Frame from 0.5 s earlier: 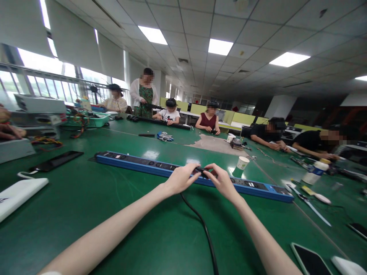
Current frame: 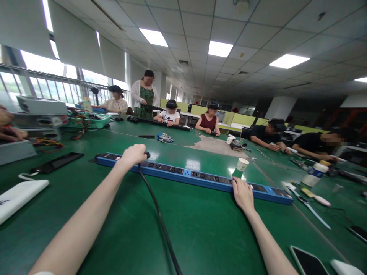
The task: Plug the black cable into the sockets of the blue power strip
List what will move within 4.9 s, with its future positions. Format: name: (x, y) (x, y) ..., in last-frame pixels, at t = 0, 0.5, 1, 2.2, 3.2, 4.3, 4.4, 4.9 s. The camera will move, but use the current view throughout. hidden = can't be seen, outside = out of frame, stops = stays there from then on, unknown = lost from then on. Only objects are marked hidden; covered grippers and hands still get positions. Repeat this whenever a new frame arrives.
black power cable with plug: (157, 208) (146, 207) (135, 205) (151, 205) (162, 191) (157, 195) stops

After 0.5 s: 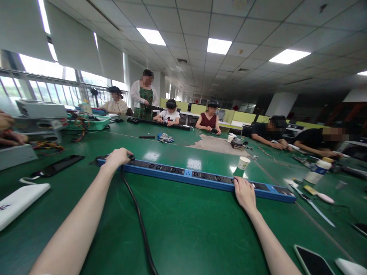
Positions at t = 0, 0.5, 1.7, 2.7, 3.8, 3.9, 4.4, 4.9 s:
black power cable with plug: (146, 208) (136, 207) (152, 206) (163, 192) (157, 196) (157, 196) (157, 196) (158, 199)

